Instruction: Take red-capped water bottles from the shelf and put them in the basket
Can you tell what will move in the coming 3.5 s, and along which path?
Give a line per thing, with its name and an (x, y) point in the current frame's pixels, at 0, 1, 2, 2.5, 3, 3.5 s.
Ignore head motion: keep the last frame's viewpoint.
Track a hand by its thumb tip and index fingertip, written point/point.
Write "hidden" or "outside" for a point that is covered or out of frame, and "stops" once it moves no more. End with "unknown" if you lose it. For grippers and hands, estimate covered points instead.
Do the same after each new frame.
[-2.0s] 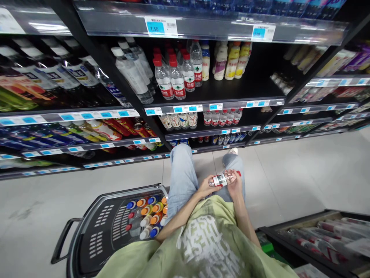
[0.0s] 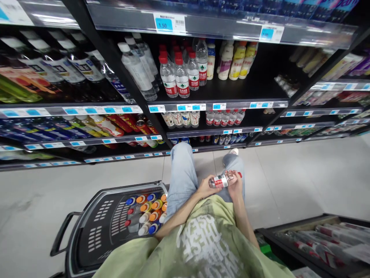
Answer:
red-capped water bottle: (224, 181) (224, 181) (224, 181) (217, 184) (190, 203) (150, 210)
left hand: (221, 190)/(216, 180) (217, 181)/(216, 182) (217, 179)/(216, 181) (208, 179)/(214, 182) (184, 202)/(186, 197) (123, 202)/(121, 208)
right hand: (235, 171)/(233, 173) (230, 174)/(230, 172) (226, 175)/(230, 174) (206, 190)/(210, 179) (189, 215)/(186, 201) (167, 214)/(164, 203)

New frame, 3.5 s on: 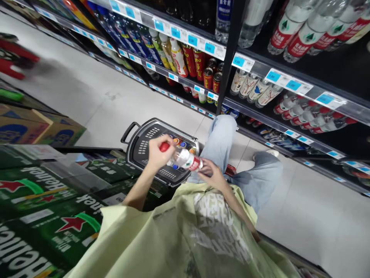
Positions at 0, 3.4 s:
red-capped water bottle: (183, 158) (178, 135)
left hand: (174, 146)/(171, 149) (171, 143)/(170, 140)
right hand: (198, 175)/(198, 163) (197, 163)/(195, 164)

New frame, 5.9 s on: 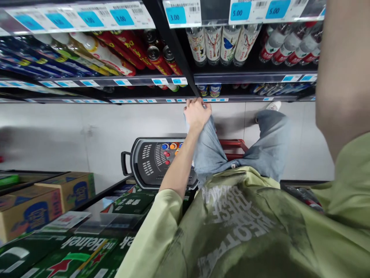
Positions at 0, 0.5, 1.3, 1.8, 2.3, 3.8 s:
red-capped water bottle: hidden outside outside (277, 141) (254, 141) (256, 145)
left hand: (205, 104)/(204, 106) (204, 104)/(204, 105) (199, 103)/(200, 105) (213, 106)/(213, 106) (254, 162)/(248, 140) (251, 156)/(247, 141)

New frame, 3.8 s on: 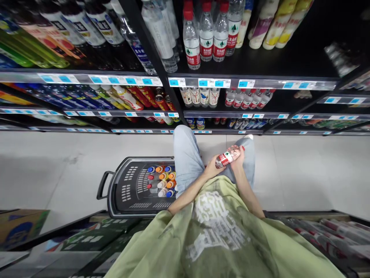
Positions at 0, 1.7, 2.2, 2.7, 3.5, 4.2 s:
red-capped water bottle: (228, 158) (229, 157) (230, 157) (229, 156) (229, 159) (213, 177)
left hand: (225, 168)/(221, 156) (227, 165)/(223, 162) (227, 164)/(223, 160) (227, 167)/(222, 157) (220, 157)/(221, 161) (211, 167)/(210, 167)

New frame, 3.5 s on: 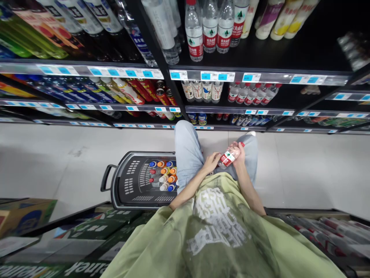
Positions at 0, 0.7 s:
red-capped water bottle: (231, 156) (214, 173)
left hand: (221, 153)/(222, 157) (213, 164)/(211, 164)

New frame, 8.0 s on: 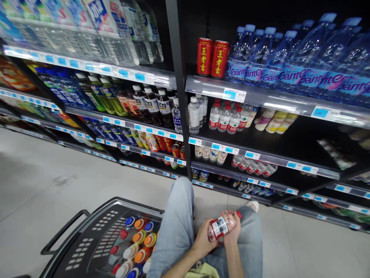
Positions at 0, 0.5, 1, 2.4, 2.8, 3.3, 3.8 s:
right hand: (236, 211)/(229, 216) (235, 212)/(231, 212) (237, 212)/(233, 212) stops

